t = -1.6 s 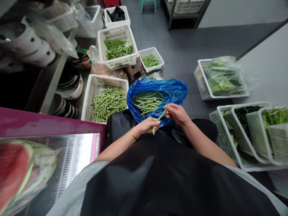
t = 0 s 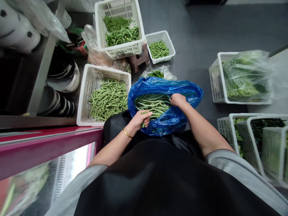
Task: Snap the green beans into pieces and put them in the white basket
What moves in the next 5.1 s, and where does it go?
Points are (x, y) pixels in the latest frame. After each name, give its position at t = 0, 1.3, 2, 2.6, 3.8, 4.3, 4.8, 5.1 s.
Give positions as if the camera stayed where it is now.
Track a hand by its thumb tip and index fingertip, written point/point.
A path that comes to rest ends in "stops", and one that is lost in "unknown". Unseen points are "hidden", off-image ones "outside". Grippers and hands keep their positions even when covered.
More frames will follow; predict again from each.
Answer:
handful of green bean pieces: (144, 119) (150, 142) (149, 132) (147, 138) (150, 143) (152, 135) (154, 132) (148, 129)
long green bean: hidden (163, 130) (155, 131) (157, 131) (165, 129) (160, 134) hidden hidden
left hand: (154, 112)/(148, 118) (164, 141)/(164, 140) (160, 136)/(156, 135) (162, 134)/(155, 136) (161, 131)/(158, 134) (164, 142)/(157, 136) (164, 124)/(157, 125) (156, 123)/(153, 121)
right hand: (169, 99)/(171, 100) (170, 115)/(168, 117) (154, 135)/(157, 137) (158, 146)/(154, 144) (172, 127)/(169, 125) (161, 133)/(160, 132) (160, 118)/(162, 123) (169, 103)/(171, 103)

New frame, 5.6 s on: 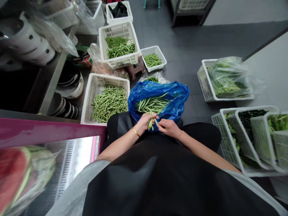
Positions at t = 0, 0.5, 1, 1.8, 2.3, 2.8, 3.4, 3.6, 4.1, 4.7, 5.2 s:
handful of green bean pieces: (151, 121) (149, 107) (148, 125) (145, 110) (146, 116) (146, 123) (144, 122) (144, 121) (140, 121) hidden hidden
left hand: (158, 113)/(156, 114) (156, 101)/(157, 97) (154, 124)/(156, 121) (150, 112)/(149, 102) (136, 108)/(142, 103) (155, 116)/(153, 118) (147, 113)/(145, 116) (150, 114)/(146, 116) (147, 116)/(148, 114) (120, 97)/(118, 94) (152, 108)/(149, 109)
right hand: (156, 125)/(160, 130) (157, 103)/(155, 105) (156, 109)/(157, 114) (152, 112)/(158, 114) (159, 98)/(164, 102) (150, 107)/(156, 111) (147, 121)/(151, 124) (147, 122)/(152, 124) (148, 108)/(148, 111) (158, 105)/(158, 108) (149, 110)/(152, 116)

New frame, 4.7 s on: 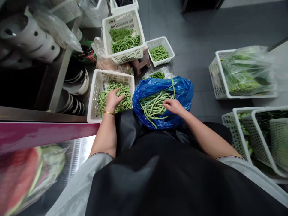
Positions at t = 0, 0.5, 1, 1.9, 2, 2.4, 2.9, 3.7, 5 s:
long green bean: hidden (154, 108) (156, 100) (167, 127) (159, 133) (158, 122) (155, 127) hidden hidden
bunch of snapped green beans: hidden hidden hidden hidden hidden hidden hidden (133, 101) (151, 118)
left hand: (125, 95)/(122, 91) (157, 106)/(154, 108) (160, 103)/(157, 104) (160, 119)/(158, 124) (158, 117)/(157, 122) (162, 120)/(160, 125) (161, 120)/(157, 125) (140, 102)/(137, 106) (160, 114)/(160, 113)
right hand: (163, 104)/(163, 107) (154, 109)/(156, 115) (160, 110)/(164, 116) (162, 127)/(163, 126) (156, 134)/(158, 133) (164, 113)/(166, 114) (157, 126)/(157, 128) (165, 131)/(167, 129) (180, 116)/(179, 121)

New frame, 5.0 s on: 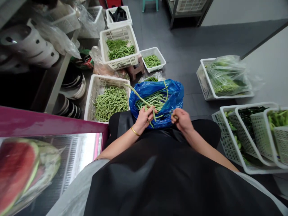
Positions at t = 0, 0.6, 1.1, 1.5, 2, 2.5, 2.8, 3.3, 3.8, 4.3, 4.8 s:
long green bean: (139, 97) (169, 105) (158, 114) (154, 113) hidden hidden hidden hidden hidden hidden hidden
bunch of snapped green beans: (147, 114) (145, 119) (151, 117) (150, 113) (154, 123) (140, 117) (144, 126) (152, 115) (149, 126) (151, 121) (151, 123)
long green bean: hidden hidden hidden hidden hidden (156, 117) (154, 117) (164, 102) (167, 108) (163, 113) (160, 117)
left hand: (155, 109)/(155, 110) (152, 110)/(152, 113) (158, 115)/(154, 116) (159, 114)/(154, 113) (161, 129)/(154, 126) (145, 111)/(144, 111) (153, 121)/(152, 122) (161, 117)/(160, 115) (158, 123)/(160, 123) (158, 116)/(157, 118) (158, 126)/(157, 123)
right hand: (173, 110)/(172, 116) (165, 104)/(165, 105) (156, 116)/(157, 116) (151, 124)/(153, 124) (157, 126)/(162, 128) (167, 117)/(167, 117) (163, 115)/(162, 115) (162, 132)/(165, 134) (174, 102)/(170, 103) (162, 112)/(160, 114) (157, 117)/(159, 121)

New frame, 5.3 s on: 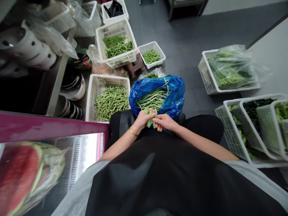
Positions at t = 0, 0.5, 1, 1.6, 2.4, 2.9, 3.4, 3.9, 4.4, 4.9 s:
bunch of snapped green beans: (149, 118) (153, 123) (143, 117) (149, 113) (151, 121) (142, 114) (150, 118) (153, 116) (153, 120) (152, 117)
long green bean: hidden hidden hidden (156, 109) (150, 105) (156, 112) (160, 111) (162, 108) (160, 113) (152, 102)
left hand: (155, 114)/(153, 113) (161, 125)/(160, 123) (147, 111)/(147, 110) (155, 107)/(154, 106) (158, 118)/(158, 116) (146, 109)/(146, 108) (155, 121)/(155, 118) (158, 118)/(157, 115) (160, 115)/(157, 114) (160, 112)/(154, 108)
right hand: (150, 119)/(153, 123) (160, 121)/(163, 123) (163, 107)/(164, 108) (154, 107)/(157, 111) (163, 128)/(165, 129) (160, 105)/(162, 108) (158, 121)/(163, 124) (158, 115)/(160, 120) (158, 126)/(157, 126) (160, 118)/(162, 123)

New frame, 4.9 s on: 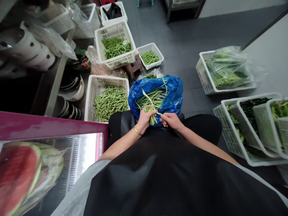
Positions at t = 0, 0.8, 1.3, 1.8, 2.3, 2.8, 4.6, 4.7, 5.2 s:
long green bean: (150, 101) (163, 103) (157, 114) (160, 112) hidden hidden hidden hidden hidden
long green bean: hidden hidden hidden hidden (144, 113) (145, 113) (152, 116) (162, 106) (157, 114)
left hand: (158, 110)/(152, 107) (158, 119)/(158, 115) (158, 115)/(154, 112) (160, 110)/(156, 109) unknown
right hand: (159, 117)/(161, 122) (158, 110)/(159, 111) (154, 123)/(160, 124) (160, 101)/(161, 106) (154, 113)/(156, 115) (147, 119)/(148, 120) (164, 122)/(164, 118) (166, 104)/(163, 103) (161, 111)/(161, 110)

